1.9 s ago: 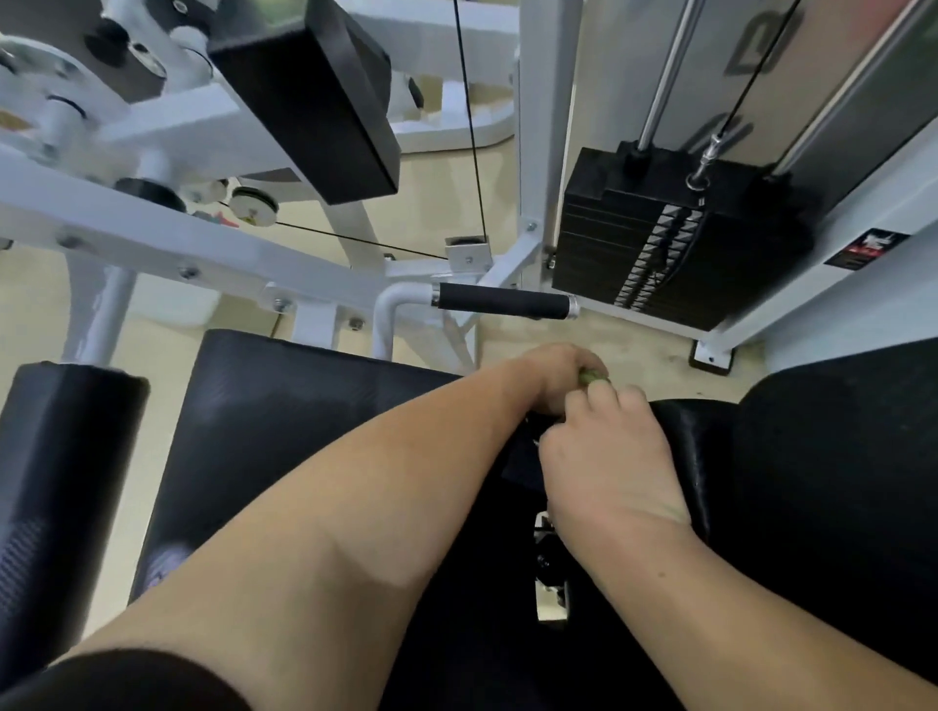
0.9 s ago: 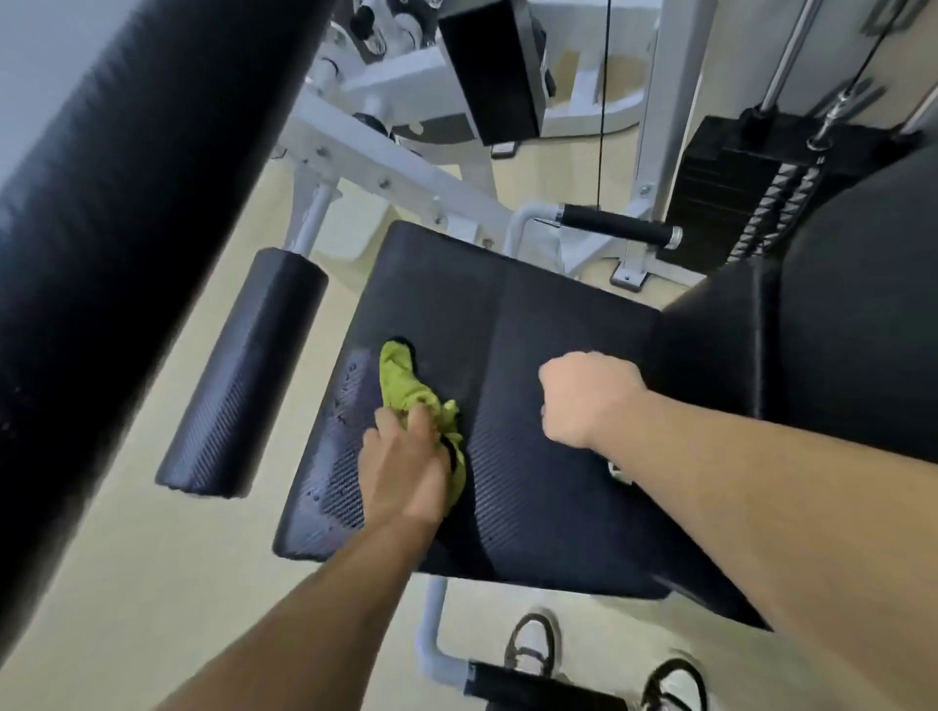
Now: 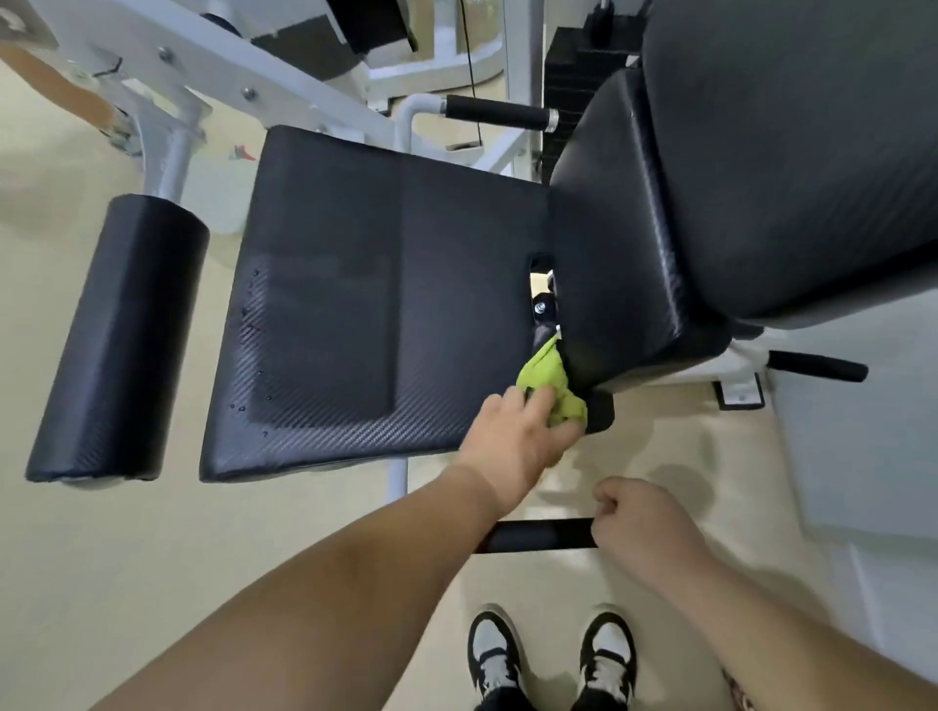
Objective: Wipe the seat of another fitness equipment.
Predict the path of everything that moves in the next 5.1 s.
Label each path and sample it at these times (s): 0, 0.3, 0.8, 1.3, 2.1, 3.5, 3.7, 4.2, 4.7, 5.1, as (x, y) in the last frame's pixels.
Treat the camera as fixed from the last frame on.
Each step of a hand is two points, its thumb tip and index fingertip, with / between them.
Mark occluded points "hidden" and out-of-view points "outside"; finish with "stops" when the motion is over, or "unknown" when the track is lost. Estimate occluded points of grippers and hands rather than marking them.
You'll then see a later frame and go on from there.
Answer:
green towel with black trim: (550, 384) (365, 405) (313, 482) outside outside (210, 354) (229, 210) (218, 275) (215, 276) (204, 299)
left hand: (522, 444)/(562, 428) (295, 490)/(354, 437) (300, 551)/(311, 456) outside outside/(21, 366) (200, 352)/(220, 355) (218, 226)/(241, 206) (211, 275)/(225, 268) (214, 308)/(219, 287) (213, 347)/(208, 314)
right hand: (614, 529)/(608, 531) (573, 514)/(564, 527) (436, 519)/(440, 552) outside (140, 408)/(176, 405) (184, 386)/(186, 438) (179, 359)/(207, 407) (193, 332)/(235, 329) (196, 331)/(234, 313) (187, 435)/(211, 429)

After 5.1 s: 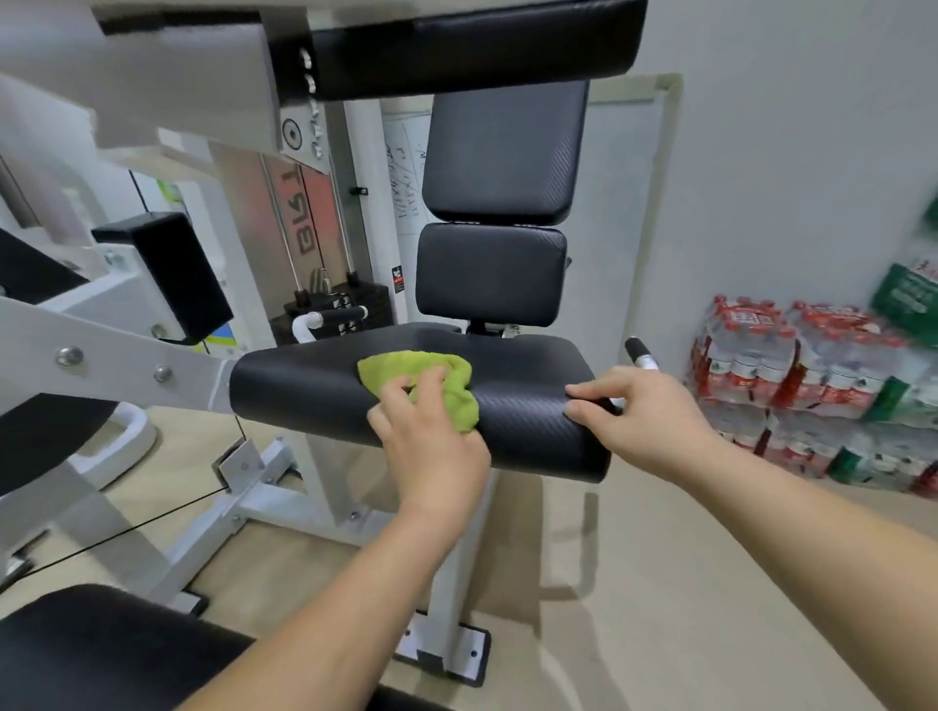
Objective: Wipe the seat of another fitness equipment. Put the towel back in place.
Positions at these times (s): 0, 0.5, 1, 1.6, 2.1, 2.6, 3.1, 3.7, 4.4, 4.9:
green towel with black trim: (425, 381) (387, 372) (635, 462) hidden hidden hidden hidden hidden outside outside
left hand: (454, 438)/(446, 376) (391, 410)/(387, 356) (652, 507)/(648, 465) unknown
right hand: (570, 399)/(564, 393) (596, 391)/(573, 398) (698, 364)/(680, 407) unknown

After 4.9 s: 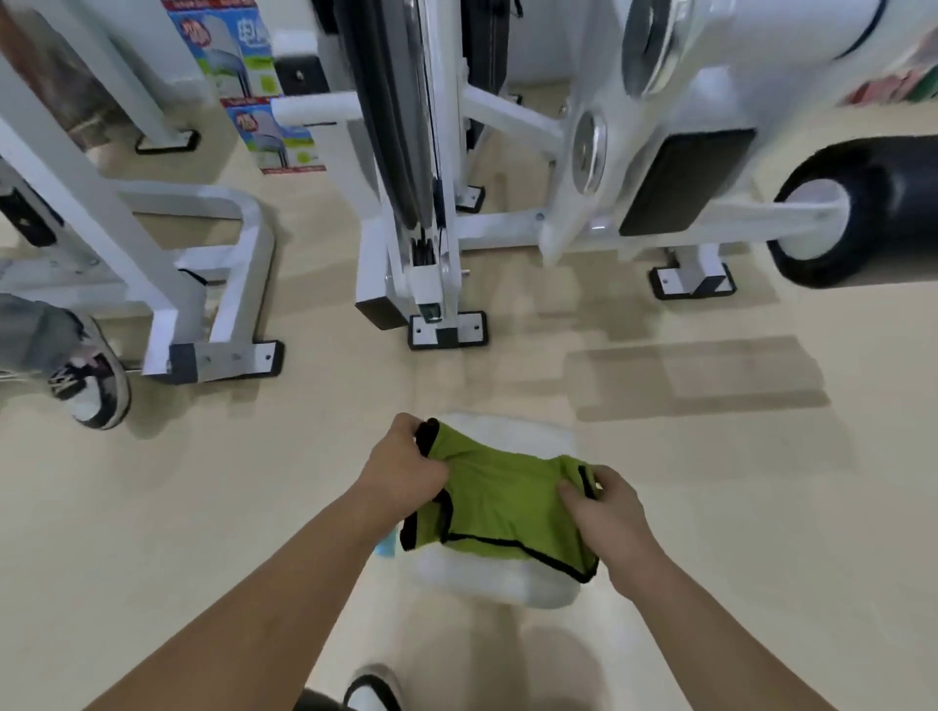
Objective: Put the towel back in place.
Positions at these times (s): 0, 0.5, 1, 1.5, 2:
green towel with black trim: (501, 500) (490, 476) (518, 500) (514, 498) (523, 494)
left hand: (439, 460)/(434, 437) (418, 461)/(420, 449) (496, 463)/(495, 452) (516, 509)/(508, 464) (519, 513)/(519, 463)
right hand: (566, 486)/(565, 475) (558, 476)/(558, 467) (552, 445)/(545, 474) (521, 490)/(534, 473) (558, 460)/(572, 466)

